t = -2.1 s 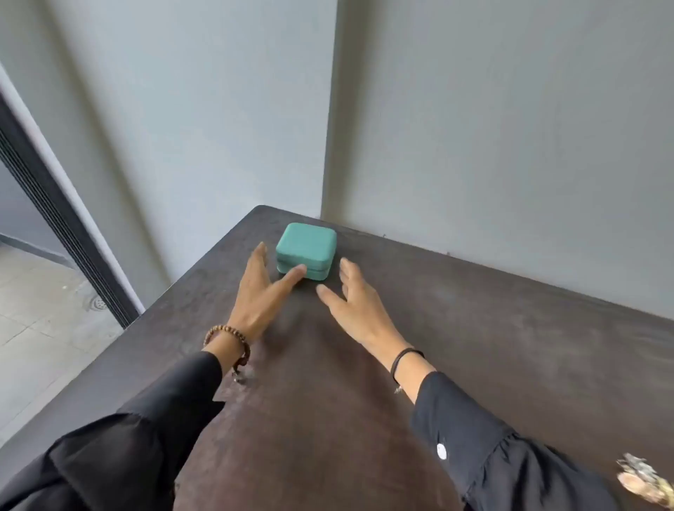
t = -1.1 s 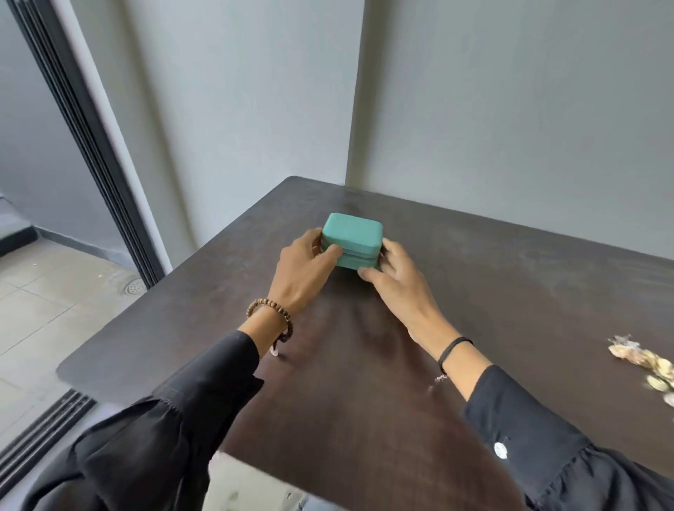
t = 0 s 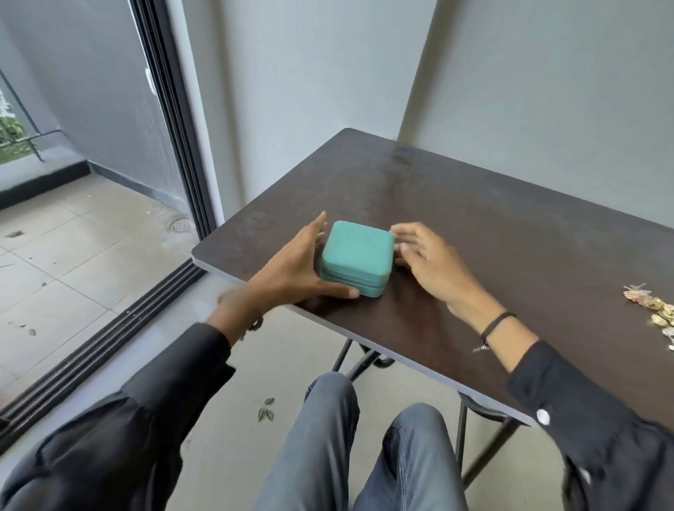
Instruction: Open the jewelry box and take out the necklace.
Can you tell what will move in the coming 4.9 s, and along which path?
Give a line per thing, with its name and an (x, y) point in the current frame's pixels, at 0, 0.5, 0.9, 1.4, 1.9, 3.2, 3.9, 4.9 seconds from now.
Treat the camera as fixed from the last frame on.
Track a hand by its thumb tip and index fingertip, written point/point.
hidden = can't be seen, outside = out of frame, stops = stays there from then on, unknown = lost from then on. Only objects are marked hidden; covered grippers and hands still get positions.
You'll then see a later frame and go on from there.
teal jewelry box: (358, 258) (359, 256) (360, 250) (360, 252) (354, 255) (356, 260) (338, 233) (336, 229)
left hand: (358, 297)/(325, 217) (362, 292)/(353, 222) (365, 287)/(350, 217) (368, 282)/(342, 211) (357, 295)/(332, 208) (357, 290)/(320, 208) (335, 286)/(327, 206) (314, 200)/(320, 212)
right hand: (405, 248)/(390, 234) (385, 240)/(374, 236) (400, 234)/(400, 247) (383, 274)/(381, 283) (374, 279)/(367, 281) (343, 223)/(350, 228) (372, 201)/(359, 216) (365, 206)/(367, 216)

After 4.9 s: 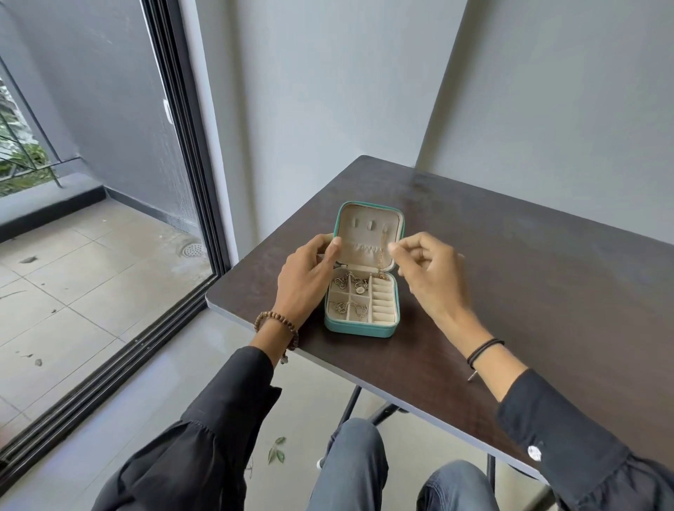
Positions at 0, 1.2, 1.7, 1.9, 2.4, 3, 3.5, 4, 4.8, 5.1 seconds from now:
gold pendant necklace: hidden hidden hidden hidden hidden (405, 251) (476, 257) (540, 287) (579, 331) (587, 300)
left hand: (337, 237)/(343, 249) (338, 239)/(342, 247) (341, 239)/(348, 241) (340, 239)/(347, 242) (342, 239)/(346, 244) (343, 236)/(329, 217) (488, 284)/(477, 263) (527, 290)/(515, 294) (578, 276)/(554, 293) (575, 267)/(585, 286)
right hand: (393, 244)/(395, 255) (374, 240)/(385, 245) (381, 243)/(381, 252) (380, 236)/(386, 240) (391, 214)/(393, 220) (420, 216)/(419, 229) (500, 222)/(491, 237) (587, 268)/(572, 281) (624, 290)/(627, 299) (630, 294)/(630, 304)

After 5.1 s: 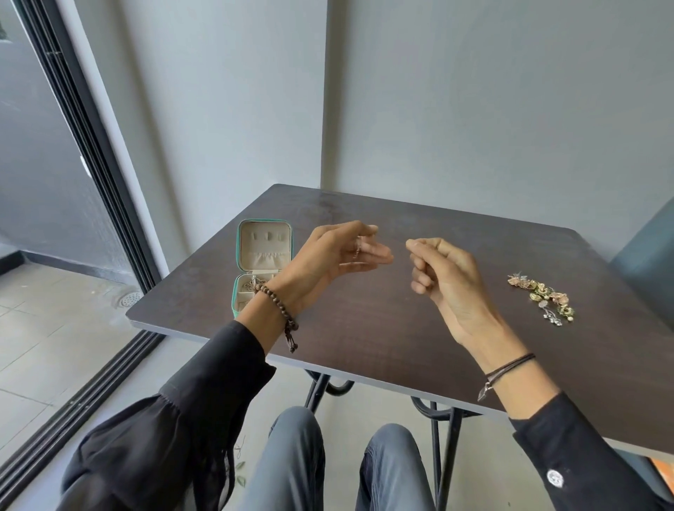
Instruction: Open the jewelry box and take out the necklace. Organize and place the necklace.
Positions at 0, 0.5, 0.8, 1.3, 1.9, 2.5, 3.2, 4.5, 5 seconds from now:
gold pendant necklace: (384, 253) (409, 298) (408, 308) (413, 314) (420, 311) (451, 305) (439, 303) (427, 291) (427, 291)
left hand: (371, 232)/(377, 243) (365, 210)/(379, 228) (367, 206)/(383, 225) (391, 229)/(400, 227) (414, 230)/(433, 228) (449, 215)/(458, 208) (430, 251)/(426, 250) (373, 250)/(377, 246) (249, 273)/(251, 266)
right hand: (409, 244)/(410, 251) (409, 258)/(402, 272) (411, 285)/(411, 281) (436, 269)/(432, 280) (436, 250)/(424, 250) (466, 217)/(453, 224) (435, 250)/(434, 252) (381, 252)/(381, 252) (288, 272)/(288, 273)

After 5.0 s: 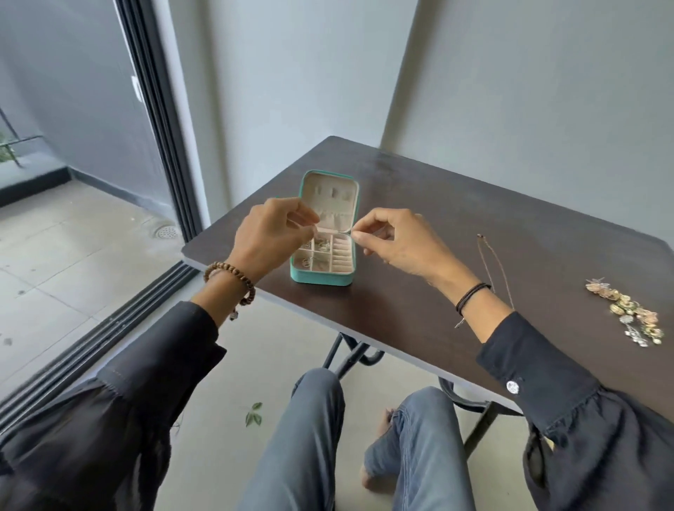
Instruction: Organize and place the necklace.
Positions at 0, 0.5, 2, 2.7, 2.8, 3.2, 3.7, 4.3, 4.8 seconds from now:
silver necklace with large oval pendant: (322, 243) (316, 238) (389, 182) (443, 201) (445, 207) (443, 217) (449, 238) (459, 229) (471, 238)
left hand: (312, 229)/(316, 222) (296, 246)/(298, 229) (378, 188)/(380, 198) (432, 142)/(432, 156) (444, 139)/(445, 150) (505, 125)/(503, 137) (524, 104)/(520, 119) (490, 100)/(485, 112) (554, 115)/(514, 138)
right hand: (354, 236)/(355, 236) (318, 235)/(316, 236) (428, 130)/(429, 147) (493, 161)/(488, 171) (489, 176)/(489, 178) (473, 218)/(476, 209) (470, 217)/(459, 227) (509, 188)/(504, 185) (527, 138)/(508, 157)

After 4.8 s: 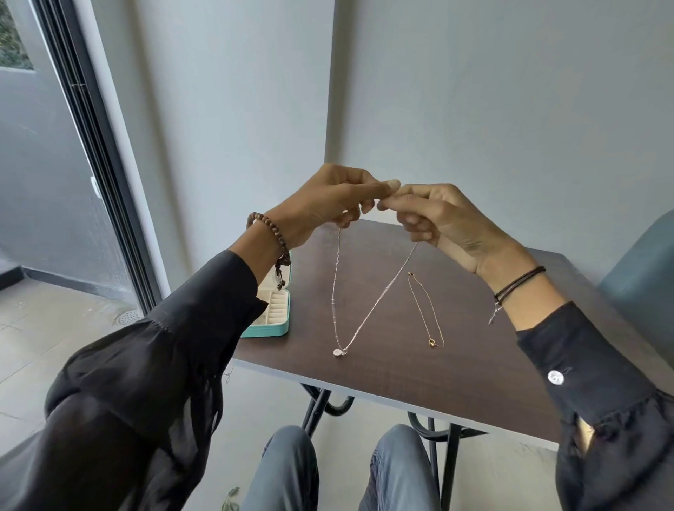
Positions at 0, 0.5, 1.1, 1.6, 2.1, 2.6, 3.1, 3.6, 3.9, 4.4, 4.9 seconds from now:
silver necklace with large oval pendant: (363, 279) (389, 267) (373, 294) (371, 311) (368, 313) (366, 296) stops
short silver necklace with small pendant: hidden hidden hidden hidden hidden hidden hidden hidden hidden (230, 304) (259, 276)
left hand: (395, 188)/(376, 205) (375, 180)/(381, 186) (371, 235)/(368, 238) (366, 253)/(364, 254) (362, 254)/(363, 251) (333, 253)/(333, 248) (258, 289)/(259, 282) (239, 310)/(234, 300) (230, 307)/(226, 301) (220, 306)/(217, 301) (258, 274)/(266, 274)
right hand: (386, 204)/(383, 217) (410, 163)/(400, 181) (379, 236)/(378, 241) (373, 252)/(376, 258) (373, 254)/(374, 254) (348, 254)/(349, 253) (273, 292)/(275, 290) (237, 310)/(252, 320) (233, 306)/(247, 315) (231, 300)/(242, 312) (268, 263)/(267, 273)

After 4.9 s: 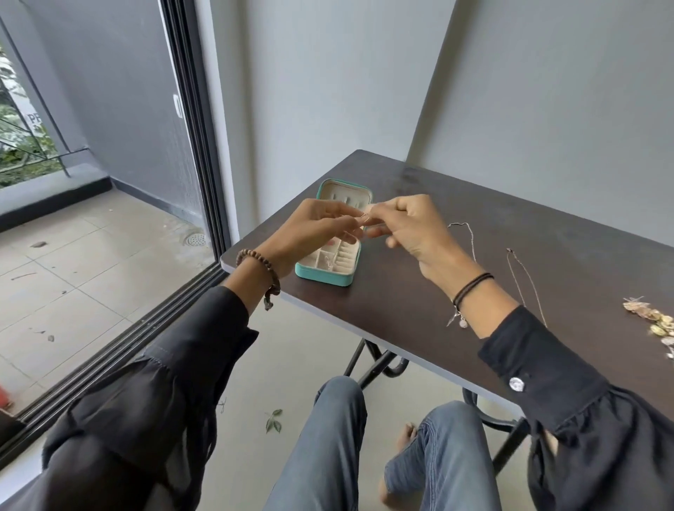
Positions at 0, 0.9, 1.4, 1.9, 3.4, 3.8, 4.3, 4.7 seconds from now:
gold pendant necklace: (526, 286) (526, 286) (526, 286) (526, 286) (526, 286) (540, 294) (557, 288) (597, 269)
short silver necklace with small pendant: (358, 225) (429, 260) (415, 252) (407, 254) stops
left hand: (358, 223)/(363, 224) (474, 190)/(460, 204) (434, 180)/(420, 195) (417, 211)/(409, 216) (537, 297)/(542, 300) (532, 292)/(529, 295) (531, 257)/(511, 231) (555, 271)/(551, 275)
right hand: (370, 213)/(368, 224) (465, 213)/(459, 204) (434, 209)/(429, 216) (422, 219)/(424, 222) (517, 249)/(513, 246) (523, 249)/(524, 257) (538, 234)/(542, 233) (596, 214)/(586, 212)

